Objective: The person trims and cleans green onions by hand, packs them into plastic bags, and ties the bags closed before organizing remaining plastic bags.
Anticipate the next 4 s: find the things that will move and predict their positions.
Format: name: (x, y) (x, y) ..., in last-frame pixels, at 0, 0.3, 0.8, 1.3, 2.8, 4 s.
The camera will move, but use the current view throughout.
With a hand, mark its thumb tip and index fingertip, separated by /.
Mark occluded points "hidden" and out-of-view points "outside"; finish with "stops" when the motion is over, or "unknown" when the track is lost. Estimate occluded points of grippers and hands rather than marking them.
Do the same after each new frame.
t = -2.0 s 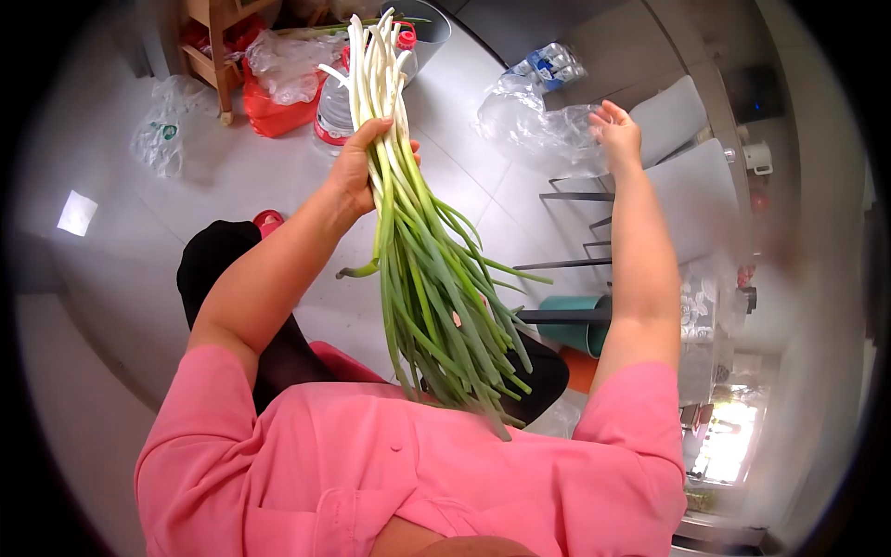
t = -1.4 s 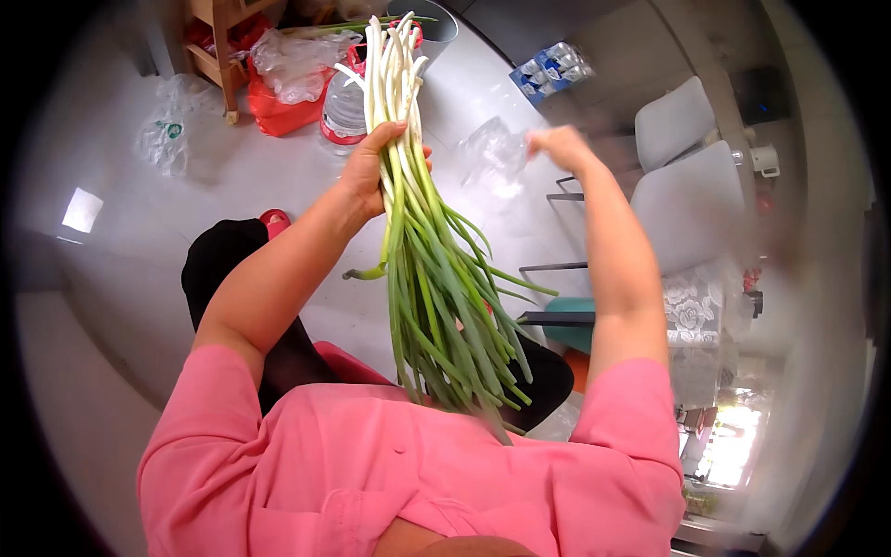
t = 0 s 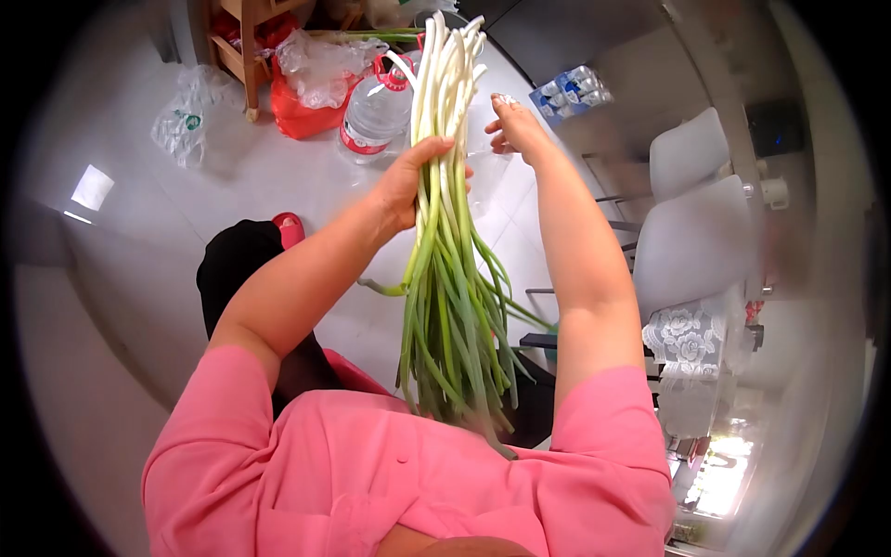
clear plastic bag: (480, 146) (443, 99) (447, 87) (454, 84) (480, 68) (491, 86)
left hand: (448, 139)/(461, 158) (464, 148)/(473, 164) (477, 167)/(483, 185) (475, 168)/(482, 184) (464, 152)/(478, 172) (456, 140)/(473, 158)
right hand: (493, 100)/(492, 101) (514, 47)/(493, 45) (494, 40)/(484, 31) (509, 60)/(492, 34) (540, 70)/(537, 52) (589, 147)/(603, 132)

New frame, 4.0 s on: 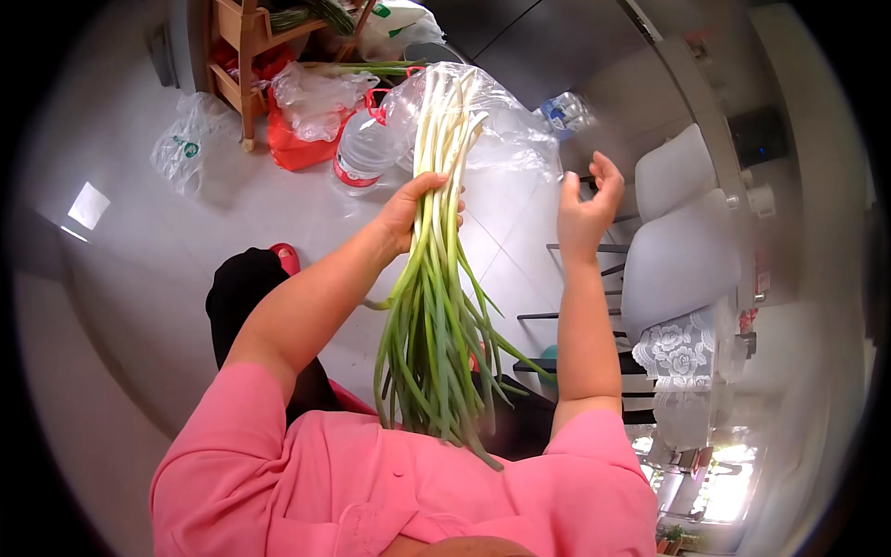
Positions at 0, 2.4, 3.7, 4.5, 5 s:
bunch of green onions: (434, 265) (443, 317) (432, 237) (441, 228) (465, 254)
clear plastic bag: (476, 123) hidden (434, 85) (419, 131) (437, 174)
left hand: (443, 176)/(461, 191) (446, 142)/(463, 157) (436, 163)/(445, 177) (398, 133)/(417, 141) (412, 162)/(431, 168)
right hand: (569, 177)/(582, 162) (614, 438)/(614, 439) (486, 104)/(485, 109) (516, 235)/(523, 235) (533, 265)/(531, 273)

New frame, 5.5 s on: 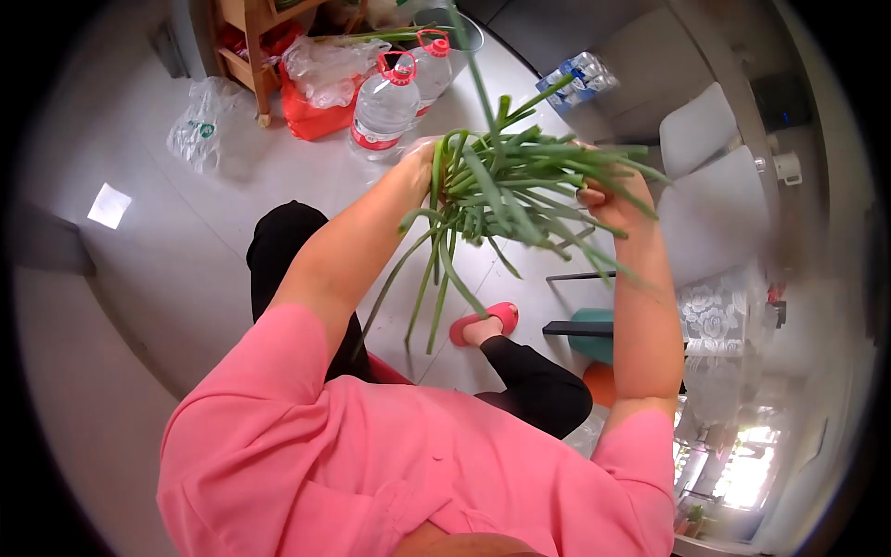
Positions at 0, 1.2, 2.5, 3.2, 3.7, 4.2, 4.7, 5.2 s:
bunch of green onions: (501, 188) (546, 223) (565, 220) (555, 246) (551, 245) (556, 243) (556, 246) (550, 251)
clear plastic bag: (494, 181) (540, 264) (540, 255) (549, 273) (539, 263) (547, 260) (549, 262) (546, 271)
left hand: (459, 138)/(470, 147) (458, 210)/(465, 207) (546, 130)/(545, 128) (517, 179)/(525, 174) (510, 187)/(525, 180) (529, 186)/(537, 183) (515, 182)/(522, 185) (496, 202)/(499, 191)
right hand: (598, 152)/(583, 148) (629, 221)/(626, 221) (638, 242)/(639, 225) (655, 254)/(657, 237) (633, 252)/(626, 239) (632, 259)/(618, 247) (632, 264)/(619, 253) (639, 269)/(622, 255)

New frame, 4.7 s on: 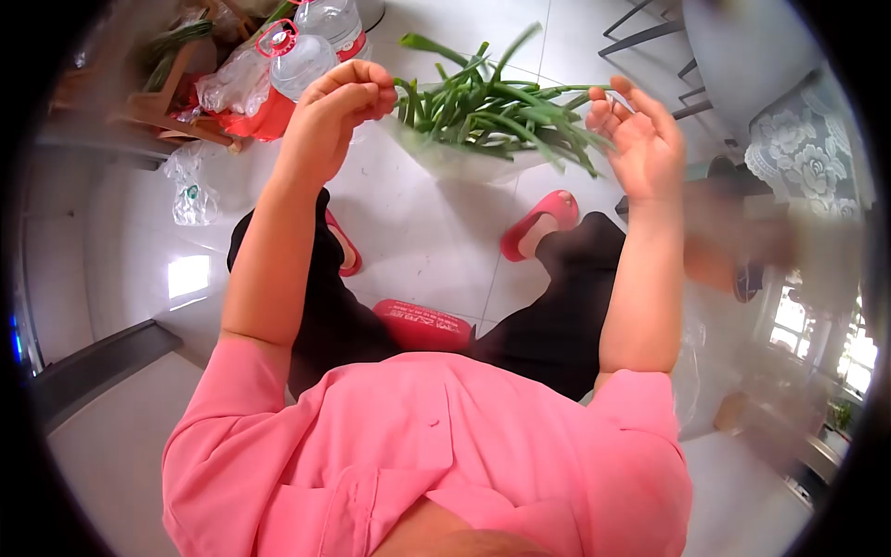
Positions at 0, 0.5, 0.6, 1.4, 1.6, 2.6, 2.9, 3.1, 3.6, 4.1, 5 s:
bunch of green onions: (480, 118) (477, 130) (476, 134) (475, 148) (480, 152) (500, 150) (489, 155) (476, 159) (470, 163) (494, 171) (500, 169)
clear plastic bag: (480, 146) (485, 162) (488, 165) (515, 175) (510, 171) (527, 162) (525, 163) (524, 164) (521, 172) (512, 173) (498, 189)
left hand: (363, 77)/(376, 73) (369, 111)/(376, 93) (386, 132)/(396, 95) (434, 195)/(426, 100) (458, 201)/(450, 97) (489, 172)/(484, 118) (470, 171)/(468, 129) (464, 171)/(458, 130) (459, 182)/(449, 135) (477, 198)/(479, 139) (497, 168)/(506, 134)
right hand: (641, 94)/(613, 83) (653, 99)/(616, 83) (650, 98)/(612, 85) (602, 103)/(563, 94) (571, 109)/(540, 107) (587, 93)/(565, 89) (591, 113)/(574, 106) (581, 142)/(562, 143) (560, 161)/(563, 141) (556, 115)/(564, 118) (532, 122)/(536, 145)

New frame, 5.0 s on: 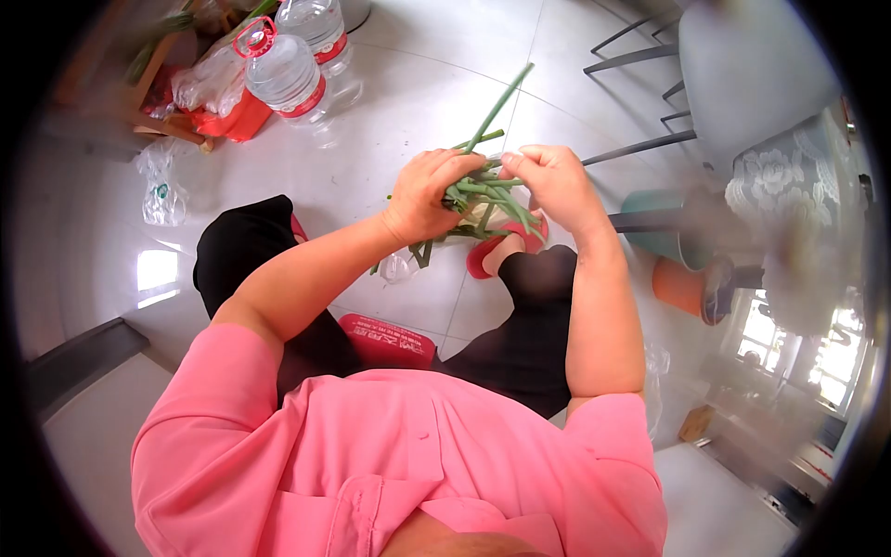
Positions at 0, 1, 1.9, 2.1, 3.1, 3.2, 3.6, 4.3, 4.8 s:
bunch of green onions: (471, 202) (483, 207) (464, 215) (461, 199) (470, 204) (479, 202) (504, 203) (503, 192) (520, 188)
clear plastic bag: (466, 223) (473, 216) (493, 228) (508, 220) (528, 228) (531, 223) (523, 218) (522, 199) (531, 196)
left hand: (467, 198)/(480, 165) (478, 213)/(494, 158) (489, 200)/(489, 187) (470, 192)/(479, 178) (535, 199)/(536, 196) (536, 196)/(537, 195) (535, 190)/(536, 190) (534, 192)/(554, 185) (523, 104)/(512, 107)
right hand: (508, 156)/(510, 180) (516, 132)/(498, 137) (508, 152)/(498, 175) (532, 131)/(513, 157) (531, 132)/(527, 161) (554, 133)/(545, 157) (550, 197)/(533, 185) (524, 201)/(528, 185) (534, 193)/(533, 167)

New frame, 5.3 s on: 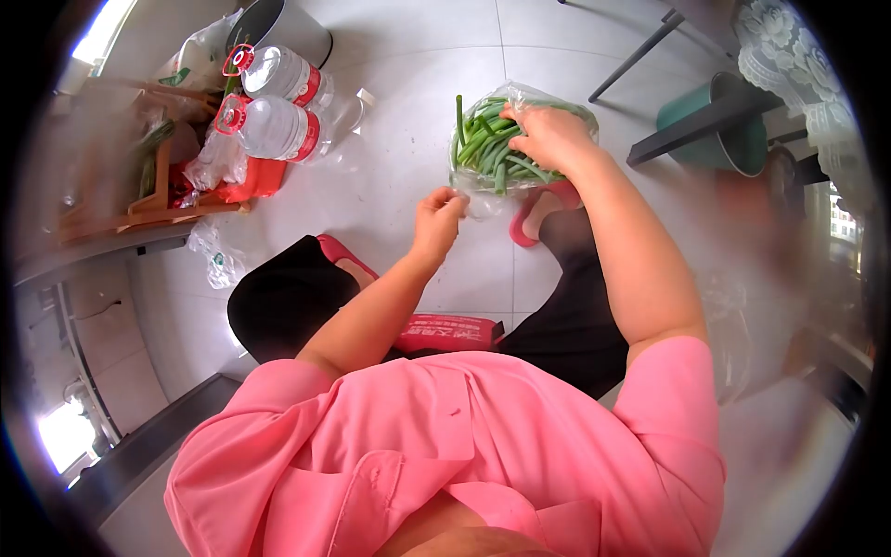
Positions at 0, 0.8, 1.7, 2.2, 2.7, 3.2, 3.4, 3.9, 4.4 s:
bunch of green onions: (501, 143) (497, 151) (507, 145) (512, 142) (523, 131) (533, 127) (529, 127) (548, 136) (518, 134)
clear plastic bag: (512, 146) (504, 154) (518, 147) (524, 143) (532, 136) (550, 131) (546, 135) (565, 144) (544, 145)
left hand: (467, 203)/(468, 207) (435, 218)/(438, 216) (445, 174)/(467, 174) (513, 192)/(486, 106) (534, 173)/(520, 109) (530, 149)/(515, 125) (529, 143)/(506, 133) (544, 141)/(532, 113) (501, 135)/(487, 109)
right hand: (516, 141)/(509, 115) (511, 147)/(506, 124) (518, 133)/(509, 121) (532, 141)/(515, 112) (538, 154)/(532, 118) (598, 57)/(586, 74) (557, 59)/(548, 71) (462, 104)/(473, 99) (399, 88)/(412, 88)

